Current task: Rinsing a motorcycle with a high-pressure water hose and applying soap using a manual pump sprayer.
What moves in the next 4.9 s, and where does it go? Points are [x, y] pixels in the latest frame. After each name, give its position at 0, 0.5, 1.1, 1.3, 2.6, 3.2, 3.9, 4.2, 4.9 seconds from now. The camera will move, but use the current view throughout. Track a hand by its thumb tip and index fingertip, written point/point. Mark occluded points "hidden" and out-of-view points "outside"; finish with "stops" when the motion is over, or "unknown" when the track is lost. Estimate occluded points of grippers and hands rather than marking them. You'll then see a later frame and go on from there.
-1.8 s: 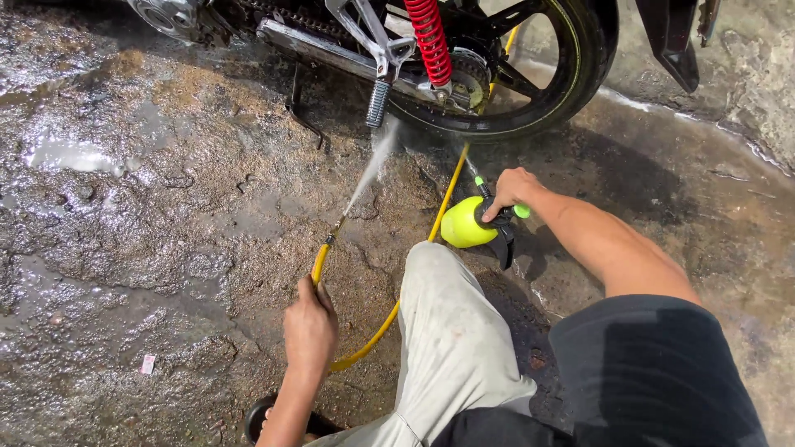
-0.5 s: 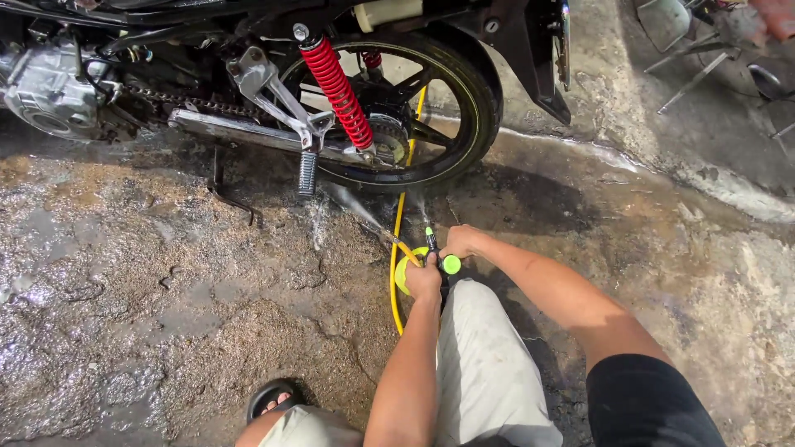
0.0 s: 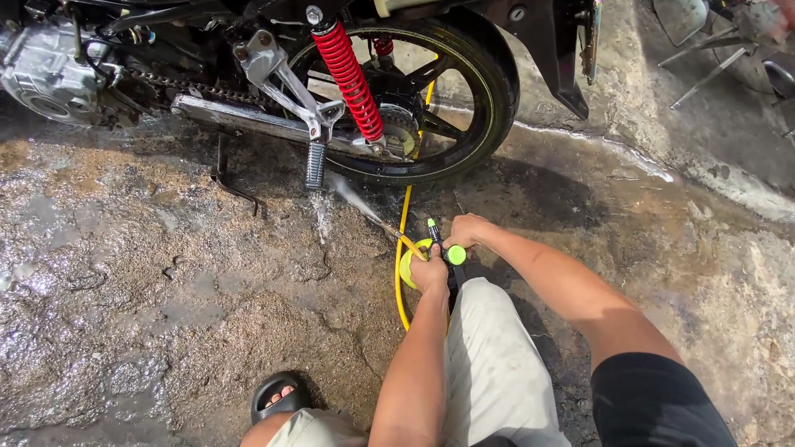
yellow water hose with metal nozzle: [411, 246] [402, 266] [329, 293] [315, 316] [135, 440] [161, 362] [139, 315] [130, 296] [170, 291]
neon yellow pump sprayer: [422, 261] [422, 267] [457, 267] stops
left hand: [435, 246]/[426, 250] [423, 266]/[416, 270] [355, 317]/[332, 304] [332, 394]/[318, 357] outside/[155, 421] outside/[205, 424] outside/[192, 426] outside/[199, 431] outside/[184, 441]
right hand: [444, 246]/[459, 248] [439, 261]/[445, 266] [318, 306]/[337, 305] [303, 323]/[315, 330] [98, 316]/[154, 245] [142, 228]/[181, 178] [133, 189]/[181, 139] [135, 166]/[182, 126] [180, 173]/[215, 133]

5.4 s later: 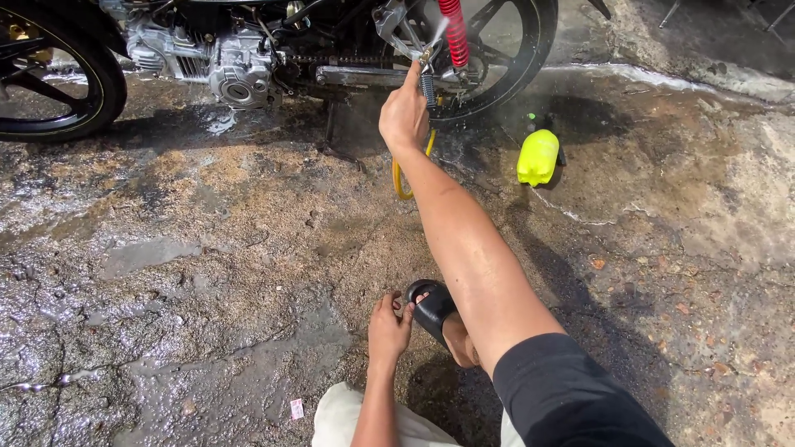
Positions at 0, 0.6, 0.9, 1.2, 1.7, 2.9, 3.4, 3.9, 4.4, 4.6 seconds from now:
yellow water hose with metal nozzle: [397, 179] [405, 177] [413, 176] [423, 184] [415, 165] [413, 162] [411, 168] [421, 176] stops
left hand: [415, 304]/[394, 294] [412, 303]/[393, 294] [412, 296]/[400, 286] [405, 226]/[398, 211] [415, 170]/[423, 181] [412, 162]/[420, 183] [409, 163]/[416, 182] [415, 162]/[421, 185] [413, 162]/[421, 182] [406, 159]/[415, 178]
right hand: [403, 91]/[420, 60] [408, 89]/[425, 56] [412, 88]/[429, 55] [420, 98]/[433, 66] [422, 90]/[435, 59] [421, 91]/[437, 63] [414, 92]/[431, 62] [419, 97]/[436, 66] [417, 95]/[437, 61] [407, 86]/[427, 50]

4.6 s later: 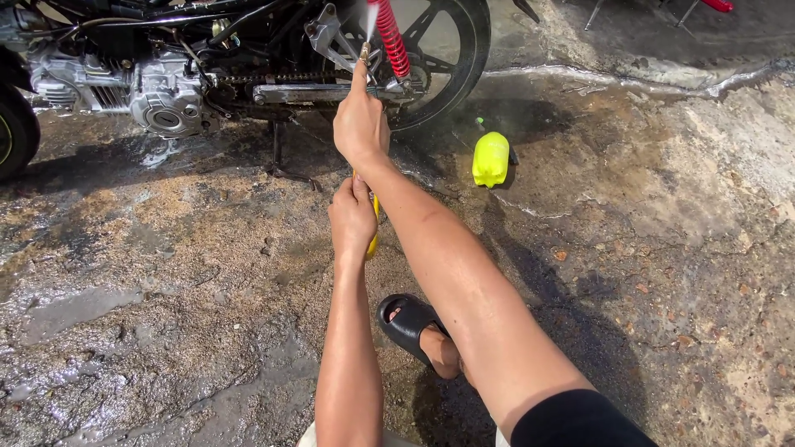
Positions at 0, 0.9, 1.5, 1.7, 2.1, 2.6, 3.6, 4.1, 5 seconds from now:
yellow water hose with metal nozzle: [369, 191] [364, 192] [373, 165] [386, 166] [420, 150] [460, 144] [441, 176] [330, 217] [310, 205]
left hand: [356, 176]/[368, 194] [354, 179]/[366, 201] [379, 172]/[388, 183] [391, 169]/[399, 189] [434, 203]/[414, 221] [468, 207]/[452, 247] [436, 235]/[428, 275] [343, 291]/[343, 341] [328, 286]/[352, 314]
right hand: [348, 99]/[365, 61] [347, 101]/[361, 62] [370, 93]/[379, 54] [378, 86]/[384, 51] [408, 42]/[409, 19] [408, 9]/[414, 16] [423, 52]/[419, 38] [261, 101]/[244, 76] [237, 86]/[207, 72]

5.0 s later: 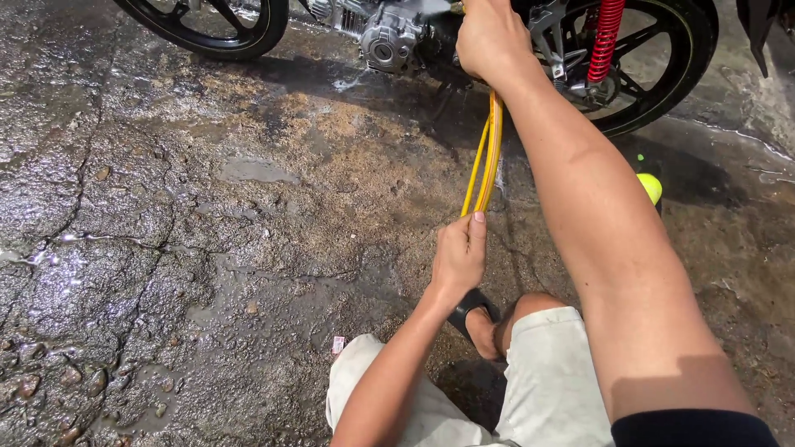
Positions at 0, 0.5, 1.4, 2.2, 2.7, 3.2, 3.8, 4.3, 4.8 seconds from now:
yellow water hose with metal nozzle: [493, 147] [494, 149] [484, 151] [482, 172] [472, 177] [476, 176] [483, 170] [485, 161] [481, 159]
left hand: [481, 213]/[484, 247] [477, 212]/[474, 248] [477, 211]/[479, 246] [475, 226]/[473, 263] [463, 227]/[465, 261] [470, 223]/[471, 257] [478, 219]/[477, 255] [476, 215]/[477, 250] [474, 211]/[473, 248]
right hand: [482, 34]/[465, 16] [490, 40]/[482, 27] [468, 47]/[462, 34] [473, 88]/[462, 77] [467, 104]/[459, 96] [461, 89]/[457, 73] [467, 80]/[464, 66] [489, 85]/[481, 69] [478, 60]/[468, 51]

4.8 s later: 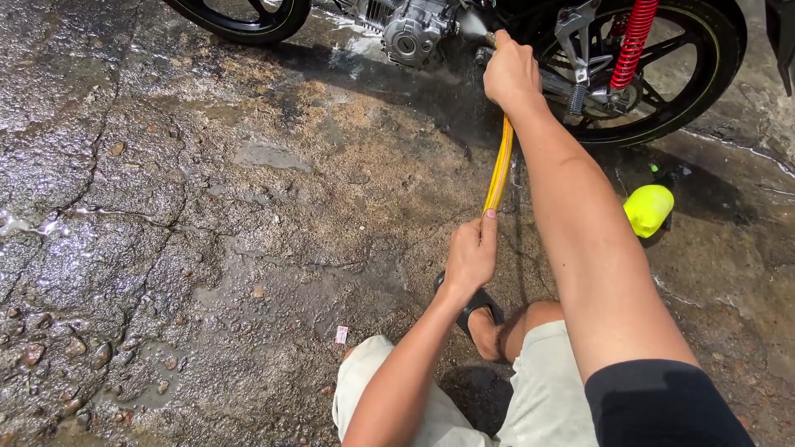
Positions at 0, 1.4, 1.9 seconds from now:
yellow water hose with metal nozzle: [502, 159] [520, 155] [493, 183]
left hand: [492, 211]/[488, 248] [500, 217]/[506, 233] [482, 230]/[484, 247]
right hand: [505, 59]/[496, 48] [526, 78]/[514, 72] [503, 111]/[505, 97]

